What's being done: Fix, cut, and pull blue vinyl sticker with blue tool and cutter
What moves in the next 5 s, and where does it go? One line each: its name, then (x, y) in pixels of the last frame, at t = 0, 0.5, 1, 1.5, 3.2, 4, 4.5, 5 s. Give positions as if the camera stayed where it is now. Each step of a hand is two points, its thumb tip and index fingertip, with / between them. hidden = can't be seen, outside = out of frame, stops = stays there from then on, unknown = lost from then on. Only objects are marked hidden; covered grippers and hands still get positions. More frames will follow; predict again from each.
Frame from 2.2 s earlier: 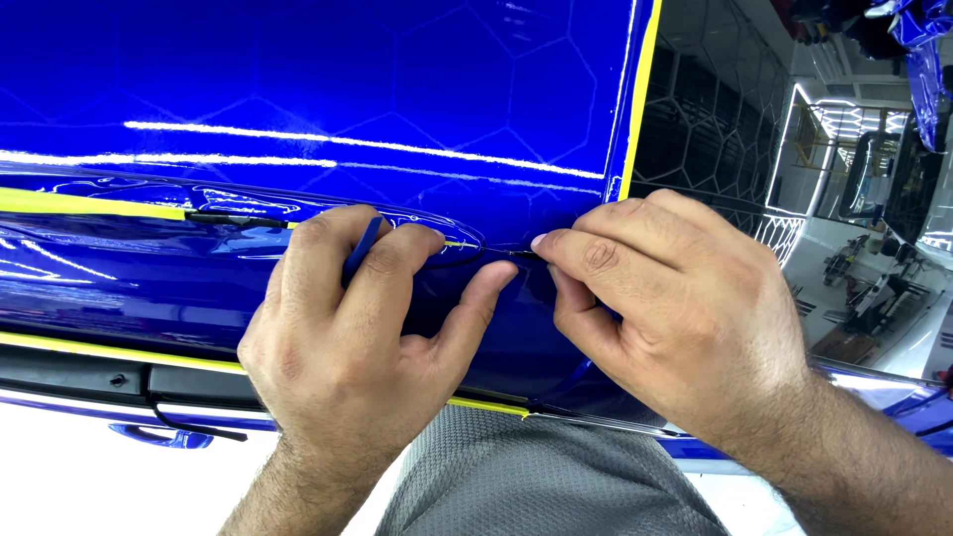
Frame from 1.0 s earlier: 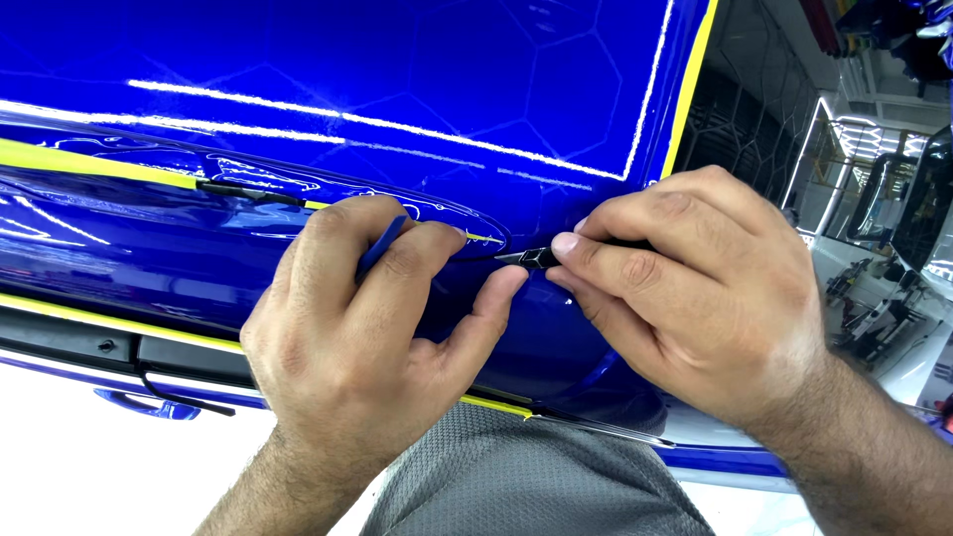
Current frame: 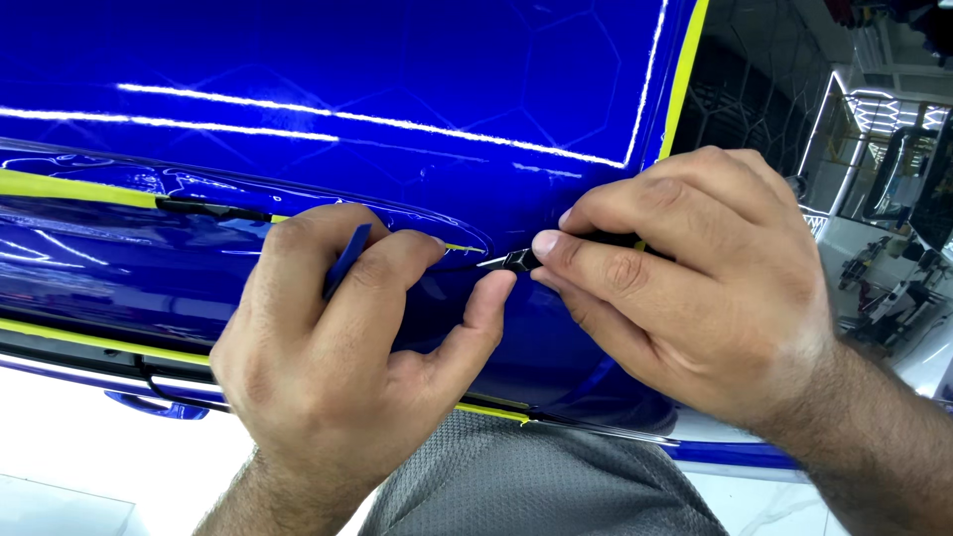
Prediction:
black cutter knife: (529, 258) (532, 258) (530, 251) (521, 246) (488, 184) (718, 357) (508, 279) (483, 271)
small blue squeegee tool: (347, 259) (355, 261) (359, 263) (378, 264) (383, 272) (288, 201) (306, 256) (369, 220)
blue vinyl wrap sheet: (179, 238) (179, 238) (179, 238) (179, 238) (179, 238) (179, 238) (123, 235) (124, 253)
left hand: (506, 258)/(433, 251) (508, 254)/(440, 255) (510, 253)/(444, 258) (507, 251)/(448, 257) (504, 272)/(427, 278) (344, 263)/(355, 230) (335, 252)/(347, 259) (411, 272)/(425, 234)
right hand: (534, 248)/(552, 254) (538, 251)/(560, 255) (540, 236)/(551, 241) (530, 230)/(536, 233) (478, 210)/(498, 212) (693, 374)/(694, 325) (471, 250)/(445, 224) (481, 279)/(466, 244)

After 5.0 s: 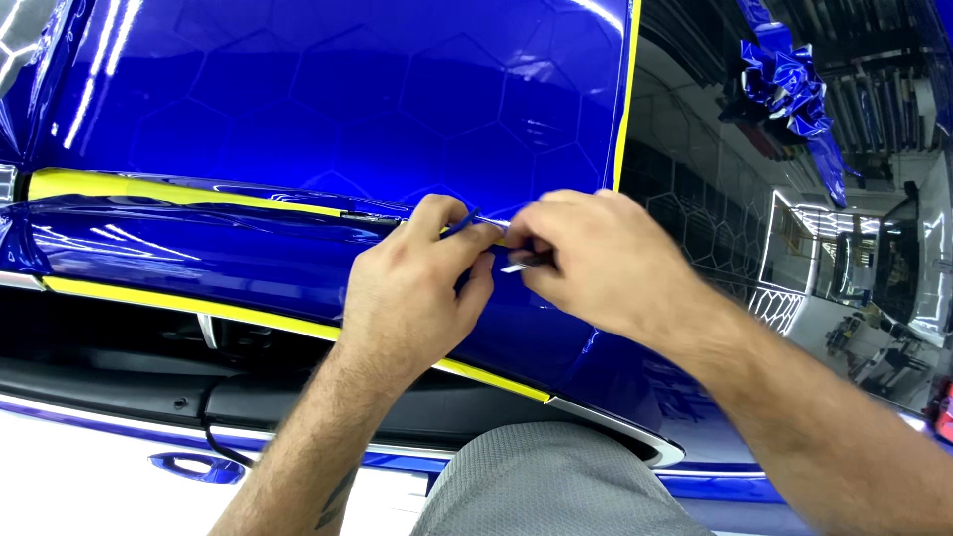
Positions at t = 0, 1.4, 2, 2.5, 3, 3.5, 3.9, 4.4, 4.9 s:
black cutter knife: (529, 261) (594, 267) (628, 299) (562, 256) (546, 256) stops
small blue squeegee tool: (462, 223) (438, 209) (374, 253) (449, 241) (442, 236) (439, 232) stops
blue vinyl wrap sheet: (320, 238) (331, 234) (356, 218) stops
left hand: (485, 257)/(495, 232) (479, 256)/(483, 247) (444, 271)/(428, 259) (509, 259)/(483, 243) (516, 254)/(482, 243) stops
right hand: (528, 265)/(517, 245) (605, 281)/(601, 264) (630, 319)/(635, 298) (584, 267)/(582, 258) (571, 258)/(565, 258) (569, 258)/(565, 257) (559, 260)/(565, 255) stops

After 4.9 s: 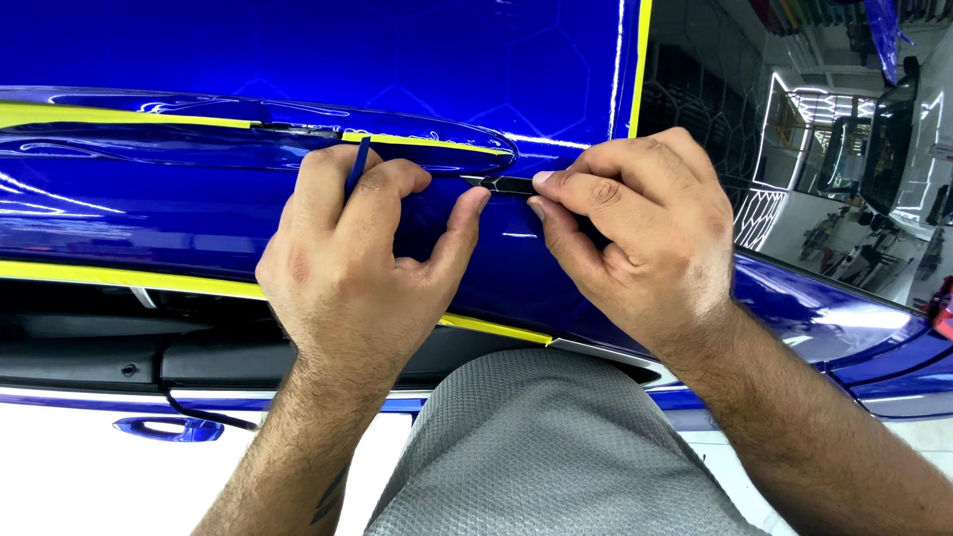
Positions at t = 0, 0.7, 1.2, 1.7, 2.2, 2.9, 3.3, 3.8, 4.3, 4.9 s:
black cutter knife: (515, 185) (525, 182) (534, 180) (540, 178) (544, 177) (549, 177) (549, 177) (667, 197) (706, 237) (718, 267)
small blue squeegee tool: (357, 165) (374, 168) (388, 167) (396, 168) (397, 165) (401, 161) (401, 161) (464, 143) (481, 119) (414, 43)
left hand: (477, 180)/(419, 178) (487, 180)/(437, 173) (496, 175)/(448, 175) (505, 175)/(455, 175) (510, 176)/(458, 172) (516, 174)/(462, 170) (516, 173)/(462, 168) (461, 206)/(501, 148) (474, 187)/(489, 178) (428, 133)/(460, 96)
right hand: (531, 187)/(541, 180) (537, 180)/(553, 176) (547, 175)/(561, 173) (553, 174)/(569, 170) (557, 172)/(571, 169) (562, 173)/(577, 169) (563, 174)/(578, 169) (675, 196)/(696, 196) (712, 236)/(735, 236) (725, 273)/(745, 263)

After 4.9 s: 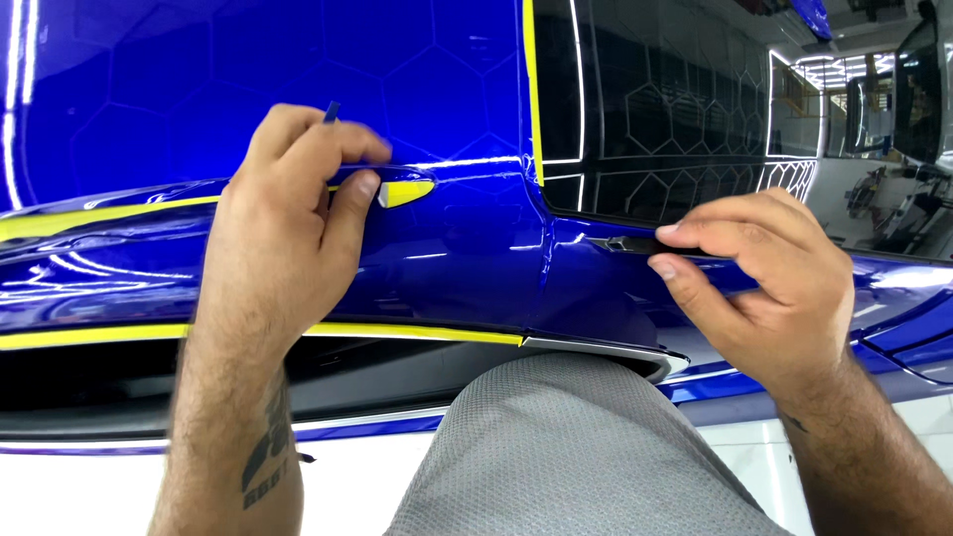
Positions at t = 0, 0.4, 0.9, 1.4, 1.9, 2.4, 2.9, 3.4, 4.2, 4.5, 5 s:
black cutter knife: (646, 246) (667, 323) (495, 326) (461, 355) (417, 282) (418, 257) (452, 288) (440, 288) (311, 225) (265, 221) (264, 219)
small blue squeegee tool: (331, 115) (298, 128) (264, 142) (235, 154) (225, 145) (225, 152) (261, 167) (237, 150) (192, 203) (170, 229) hidden
blue vinyl wrap sheet: (186, 223) (186, 223) (186, 223) (272, 177) (270, 174) (269, 170) (282, 187) (281, 169) (216, 187) (175, 197) (179, 194)
left hand: (358, 178)/(377, 146) (289, 313)/(295, 267) (163, 311)/(157, 293) (235, 179)/(227, 171) (230, 164)/(225, 157) (258, 185)/(223, 146) (251, 181)/(237, 179) (253, 173)/(238, 158) (249, 225)/(176, 126) (251, 225)/(132, 202) (255, 222)/(119, 187)
right hand: (655, 250)/(669, 237) (675, 337)/(661, 315) (487, 342)/(489, 315) (449, 367)/(456, 338) (406, 292)/(409, 268) (410, 265)/(413, 247) (440, 294)/(443, 277) (427, 293)/(430, 275) (323, 234)/(318, 217) (284, 231)/(275, 214) (283, 229)/(275, 214)

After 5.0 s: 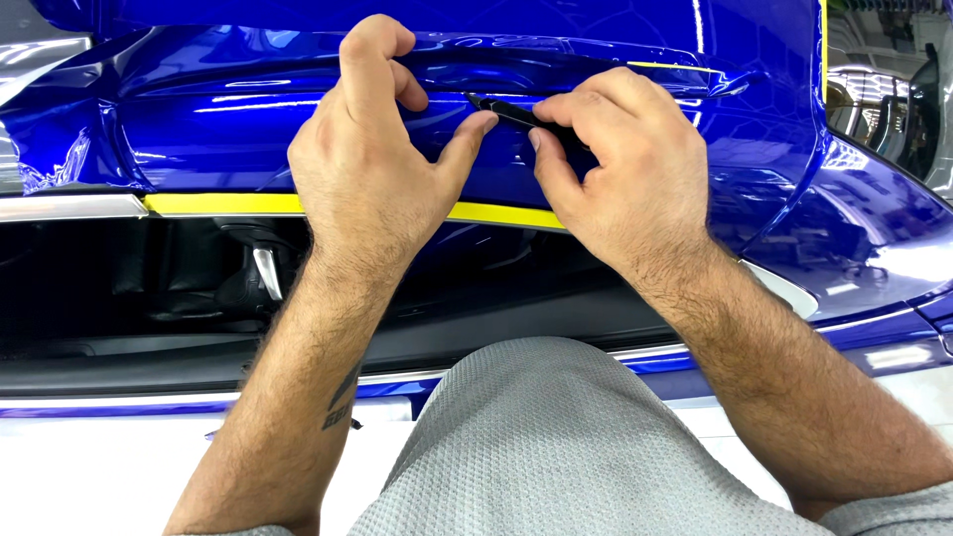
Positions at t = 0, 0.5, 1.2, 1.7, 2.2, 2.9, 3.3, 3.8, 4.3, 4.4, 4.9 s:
black cutter knife: (523, 116) (522, 114) (509, 109) (510, 109) (519, 110) (533, 110) (546, 111) (560, 111) (573, 112) (577, 112) (589, 114)
blue vinyl wrap sheet: (444, 71) (446, 68) (460, 64) (458, 65) (462, 65) (471, 64) (478, 65) (481, 63) stops
left hand: (492, 121)/(404, 47) (489, 121)/(395, 43) (484, 121)/(403, 41) (487, 123)/(408, 40) (488, 121)/(409, 40) (497, 117)/(421, 39) stops
right hand: (541, 130)/(542, 112) (537, 125)/(537, 107) (524, 121)/(527, 94) (525, 119)/(530, 95) (533, 117)/(541, 95) (548, 117)/(558, 96) (560, 118)/(570, 97) (575, 118)/(586, 98) (591, 118)/(599, 97) (594, 119)/(603, 98) (605, 119)/(616, 99)

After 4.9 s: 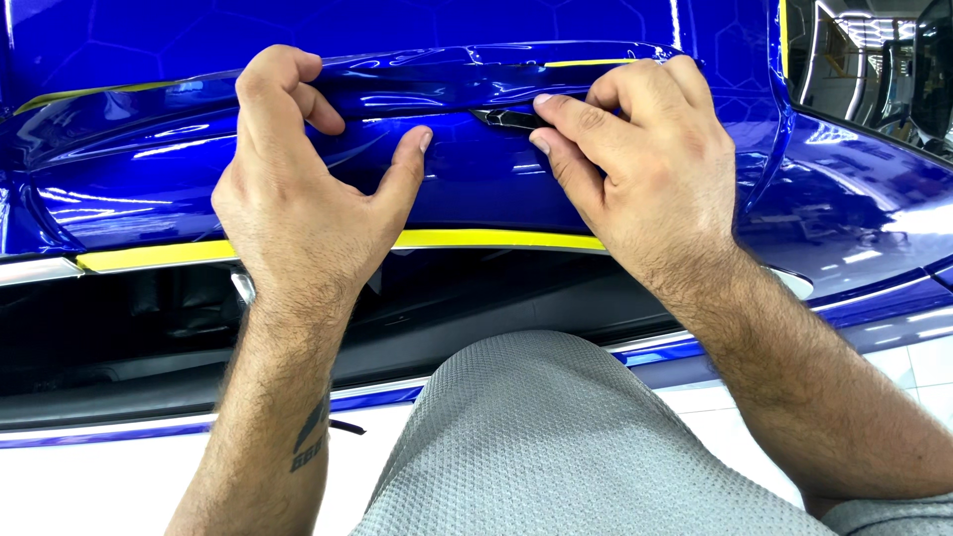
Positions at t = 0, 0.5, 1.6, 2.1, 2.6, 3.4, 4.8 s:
black cutter knife: (520, 121) (534, 119) (544, 123) stops
small blue squeegee tool: hidden hidden (395, 123) (431, 89) (442, 72) (439, 65) (434, 64)
blue vinyl wrap sheet: (396, 83) (402, 81) (415, 76) (461, 96) (467, 88) (478, 85) (480, 83)
left hand: (426, 134)/(314, 68) (427, 135)/(317, 69) (420, 101)/(377, 17) (426, 101)/(435, 72) (436, 90)/(423, 79) (442, 71)/(425, 78) (475, 105)/(428, 74)
right hand: (538, 124)/(546, 102) (553, 124)/(562, 99) (563, 126)/(572, 104) (565, 127)/(572, 106) (561, 128)/(568, 111) (558, 122)/(566, 107) (560, 119)/(566, 101)

